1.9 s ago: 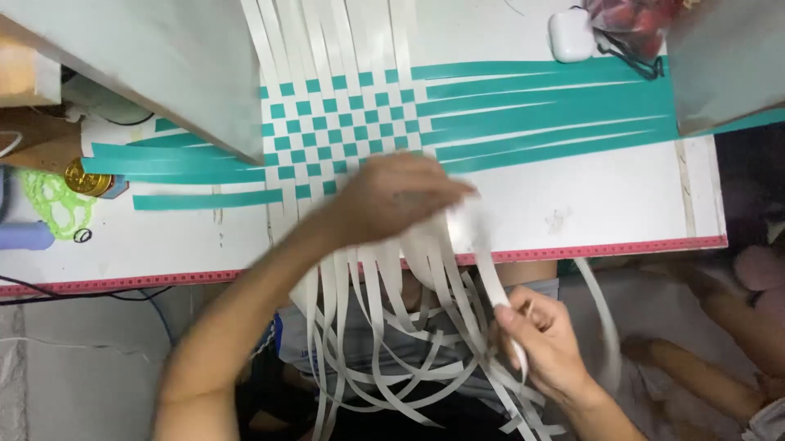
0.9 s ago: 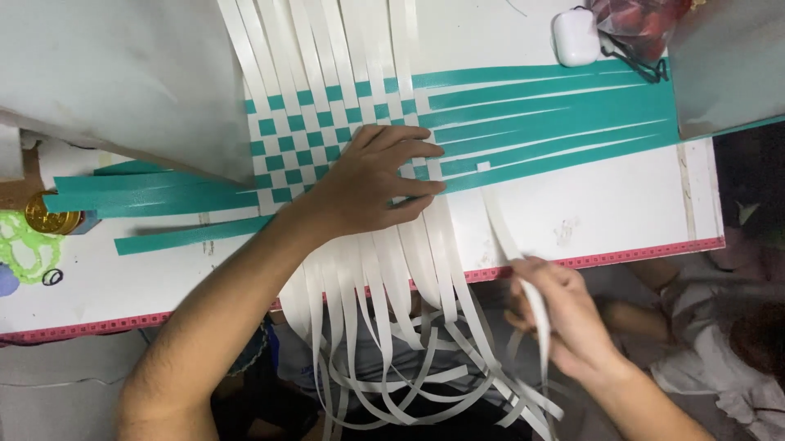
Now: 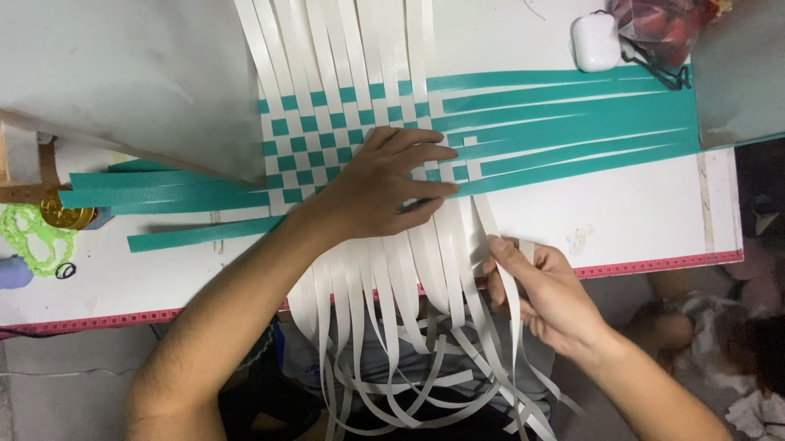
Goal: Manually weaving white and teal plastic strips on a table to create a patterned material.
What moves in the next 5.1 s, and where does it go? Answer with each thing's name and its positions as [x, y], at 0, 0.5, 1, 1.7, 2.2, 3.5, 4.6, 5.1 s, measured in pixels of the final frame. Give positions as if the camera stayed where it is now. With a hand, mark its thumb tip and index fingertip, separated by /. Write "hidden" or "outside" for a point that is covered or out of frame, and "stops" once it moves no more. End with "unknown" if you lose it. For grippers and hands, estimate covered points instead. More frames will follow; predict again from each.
white plastic strip: [514, 306] [510, 287] [507, 278] [588, 349] [606, 334] [581, 309] [609, 286] [532, 290]
left hand: [440, 201]/[450, 198] [434, 186]/[452, 175] [431, 173]/[450, 151] [437, 180]/[449, 151] [439, 180]/[467, 195] [431, 177]/[468, 197] [428, 179]/[465, 197] [431, 182]/[466, 163]
right hand: [492, 235]/[486, 275] [487, 208]/[477, 237] [483, 195]/[474, 224] [559, 307]/[561, 339] [562, 270]/[566, 309] [573, 248]/[554, 270] [586, 210]/[581, 237] [520, 230]/[500, 237]

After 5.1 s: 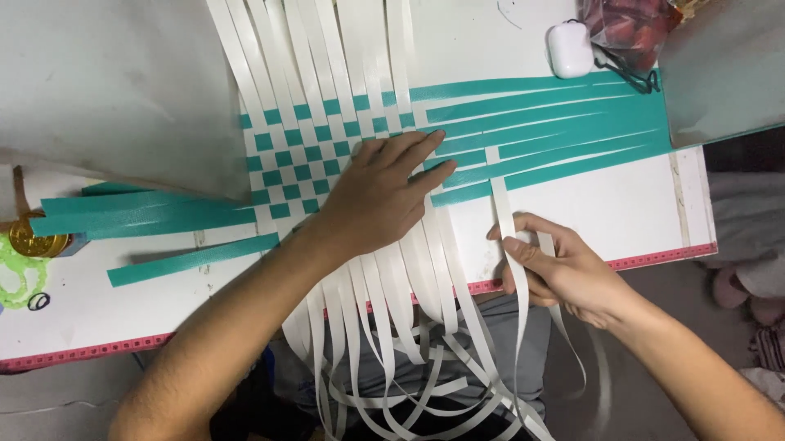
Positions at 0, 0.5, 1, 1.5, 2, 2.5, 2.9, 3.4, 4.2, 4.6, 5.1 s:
white plastic strip: [521, 294] [523, 295] [543, 283] [558, 287] [531, 278] [499, 280] [515, 271] [493, 250] [467, 243] [460, 224] [455, 202]
left hand: [418, 191]/[451, 171] [421, 191]/[452, 168] [420, 190]/[450, 166] [422, 192]/[451, 166] [420, 157]/[426, 119] [428, 168]/[452, 135] [422, 164]/[436, 125] [430, 165]/[450, 137] [445, 182]/[438, 128] [445, 188]/[437, 128] [430, 164]/[437, 124]
right hand: [507, 236]/[488, 243] [501, 231]/[484, 238] [535, 204]/[522, 214] [548, 189]/[531, 200] [499, 187]/[490, 215] [463, 185]/[465, 221] [504, 247]/[493, 274] [489, 231]/[478, 251] [476, 288]/[477, 256] [465, 273]/[476, 241] [514, 211]/[467, 195]

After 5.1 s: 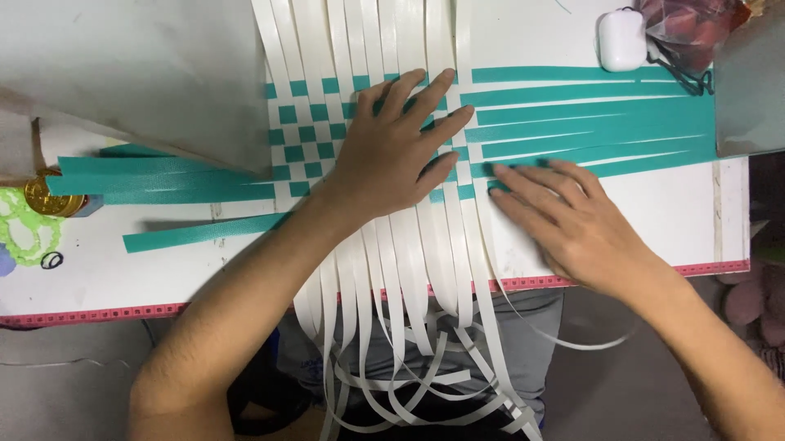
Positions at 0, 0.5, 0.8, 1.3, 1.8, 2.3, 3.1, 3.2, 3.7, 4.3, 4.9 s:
white plastic strip: hidden hidden hidden hidden hidden [583, 338] [487, 192] [471, 169] [596, 343] [606, 383] [611, 376]
left hand: [455, 152]/[468, 111] [442, 142]/[463, 109] [450, 147]/[471, 119] [452, 153]/[468, 110] [451, 152]/[477, 124] [476, 181]/[487, 152] [477, 227]/[464, 244] [485, 197]/[497, 198] [448, 195]/[480, 191] [437, 191]/[469, 193] [436, 189]/[470, 183]
right hand: [540, 210]/[493, 190] [528, 196]/[468, 173] [535, 199]/[469, 170] [520, 188]/[465, 158] [517, 193]/[465, 171] [581, 196]/[569, 140] [477, 179]/[468, 109] [533, 206]/[493, 146] [576, 299]/[554, 325] [585, 344]/[551, 351] [603, 323]/[582, 347]

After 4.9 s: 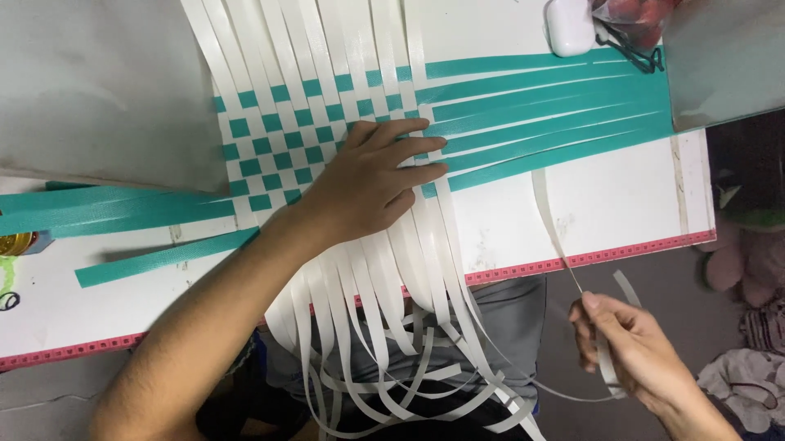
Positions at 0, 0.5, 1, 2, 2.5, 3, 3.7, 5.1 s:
white plastic strip: [601, 349] [593, 307] [574, 338] [619, 300] [620, 302] [615, 292] [630, 297] [515, 329]
right hand: [589, 298]/[571, 324] [582, 297]/[574, 331] [561, 299]/[547, 336] [618, 259]/[590, 289] [613, 257]/[590, 288] [607, 245]/[588, 278] [631, 247]/[597, 283] [503, 286]/[482, 282]

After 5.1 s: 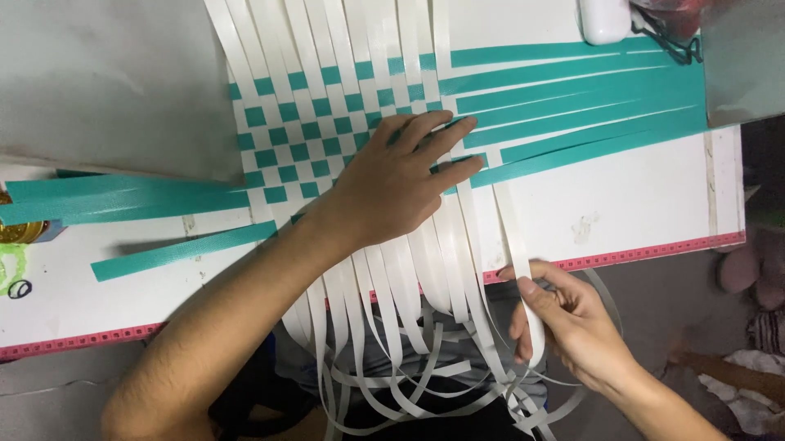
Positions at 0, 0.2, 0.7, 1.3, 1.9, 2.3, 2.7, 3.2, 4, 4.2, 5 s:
white plastic strip: [535, 331] [535, 323] [589, 298] [545, 289] [542, 279] [544, 271] [539, 268] [537, 258] [524, 262] [526, 267] [516, 256]
left hand: [439, 187]/[478, 162] [441, 184]/[479, 159] [437, 183]/[477, 162] [435, 182]/[478, 159] [441, 166]/[466, 125] [444, 164]/[466, 125] [448, 133]/[477, 99] [450, 132]/[482, 85] [451, 118]/[470, 70] [452, 122]/[470, 65] [455, 128]/[470, 71]
right hand: [524, 285]/[500, 281] [523, 275]/[501, 268] [589, 244]/[567, 248] [530, 227]/[508, 236] [528, 210]/[508, 230] [538, 202]/[513, 214] [530, 204]/[508, 216] [533, 197]/[508, 211] [511, 211]/[476, 233] [539, 267]/[500, 288] [530, 306]/[505, 324]

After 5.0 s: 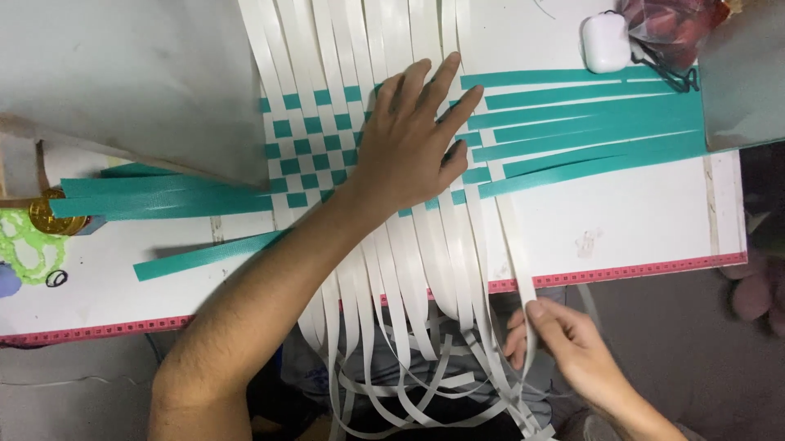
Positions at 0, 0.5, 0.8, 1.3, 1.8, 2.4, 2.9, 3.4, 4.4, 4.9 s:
white plastic strip: [520, 263] [500, 238] [491, 227] [492, 217] [492, 196] [490, 184] [481, 185] stops
teal plastic strip: [432, 203] [432, 203] [432, 203] [432, 203] [432, 203] [432, 203] [400, 200] [400, 196] [430, 185] [401, 187]
left hand: [465, 140]/[479, 88] [460, 137]/[483, 106] [459, 139]/[475, 103] [484, 184]/[478, 103] [456, 188]/[463, 91] [439, 202]/[448, 94] [298, 258]/[281, 225] [293, 250]/[272, 205] [301, 249]/[300, 211] [298, 246]/[276, 199]
right hand: [534, 312]/[509, 330] [510, 293]/[494, 329] [499, 291]/[486, 332] [523, 314]/[509, 308] [503, 186]/[484, 157] [499, 171]/[475, 158] [489, 174]/[471, 158] [491, 177]/[473, 159] [489, 170]/[472, 152] [488, 161]/[473, 148]

